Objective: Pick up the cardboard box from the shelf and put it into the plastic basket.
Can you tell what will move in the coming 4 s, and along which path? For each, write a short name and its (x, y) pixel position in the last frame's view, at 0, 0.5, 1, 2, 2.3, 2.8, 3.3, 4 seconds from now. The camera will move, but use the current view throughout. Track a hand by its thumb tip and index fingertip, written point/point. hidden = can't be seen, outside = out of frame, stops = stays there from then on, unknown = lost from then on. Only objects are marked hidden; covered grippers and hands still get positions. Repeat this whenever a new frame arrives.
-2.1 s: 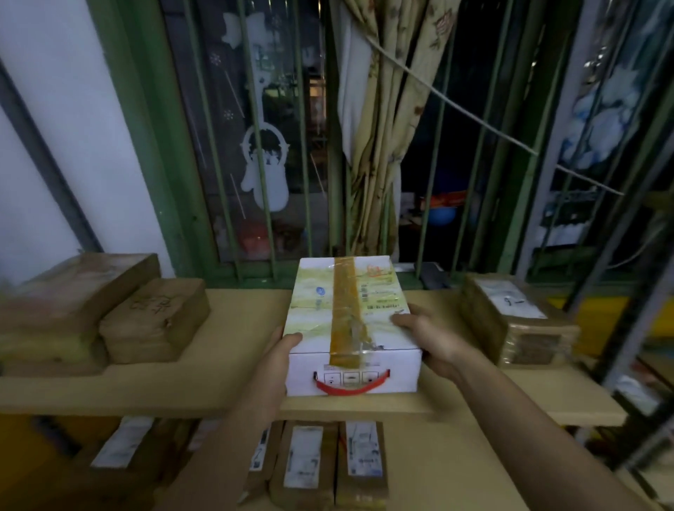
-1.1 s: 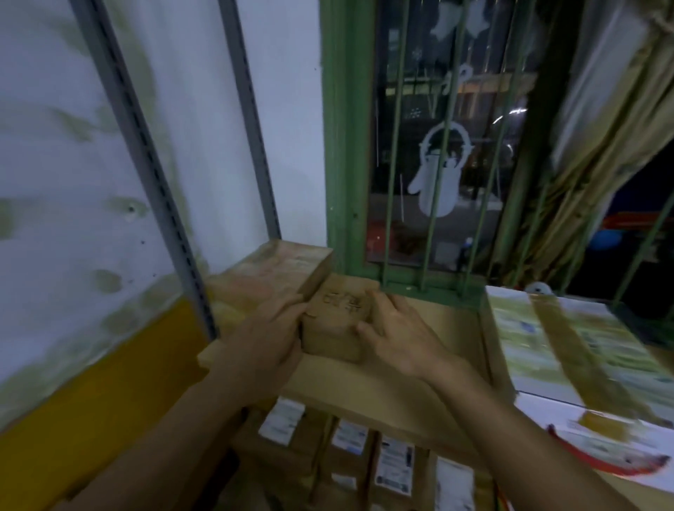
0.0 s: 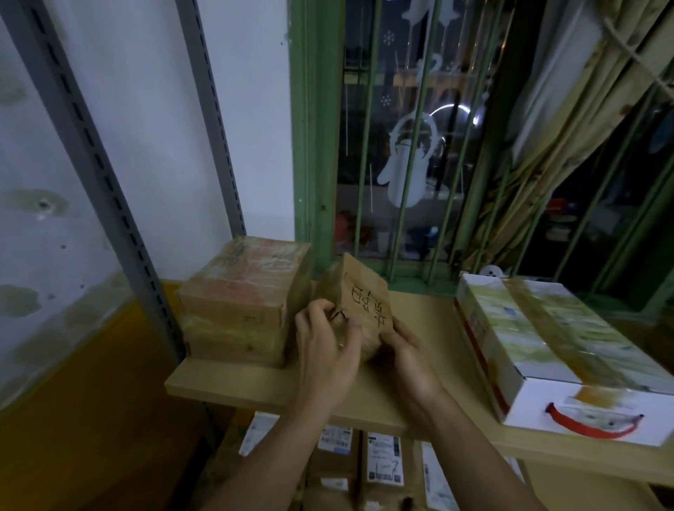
small cardboard box with handwriting: (355, 306) (367, 317) (367, 324) (400, 330) (369, 360) outside hidden hidden
left hand: (357, 317)/(339, 308) (321, 325)/(325, 313) (378, 345)/(331, 282) (371, 327)/(352, 294) (320, 367)/(305, 328) unknown
right hand: (382, 335)/(374, 314) (402, 319)/(396, 307) (404, 321)/(397, 299) (443, 343)/(444, 310) (412, 362)/(405, 322) outside unknown

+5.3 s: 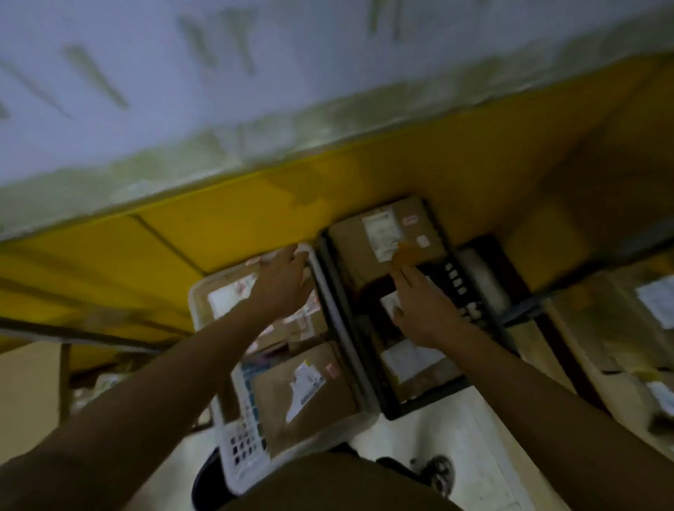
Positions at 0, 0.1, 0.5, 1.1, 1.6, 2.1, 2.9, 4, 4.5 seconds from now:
left hand: (310, 278)/(302, 253) (342, 250)/(340, 221) outside outside outside unknown
right hand: (392, 304)/(396, 263) (437, 289)/(447, 242) outside outside outside unknown

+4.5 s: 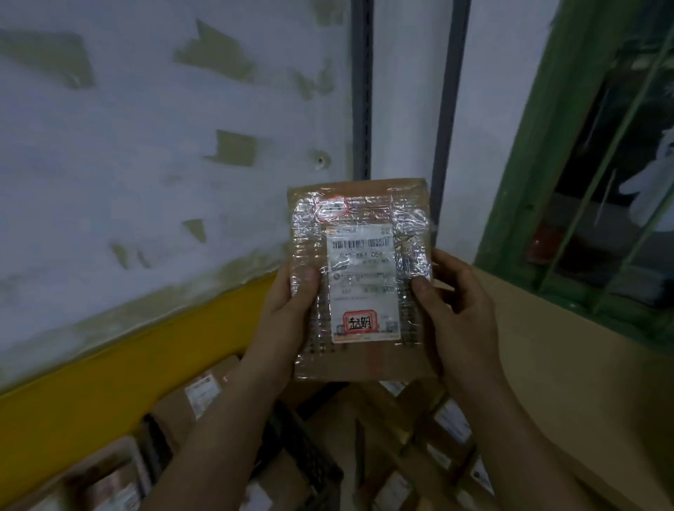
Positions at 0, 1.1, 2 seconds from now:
larger tape-wrapped cardboard box: (363, 280) outside outside
left hand: (313, 270)/(324, 260) outside outside
right hand: (417, 276)/(426, 248) outside outside

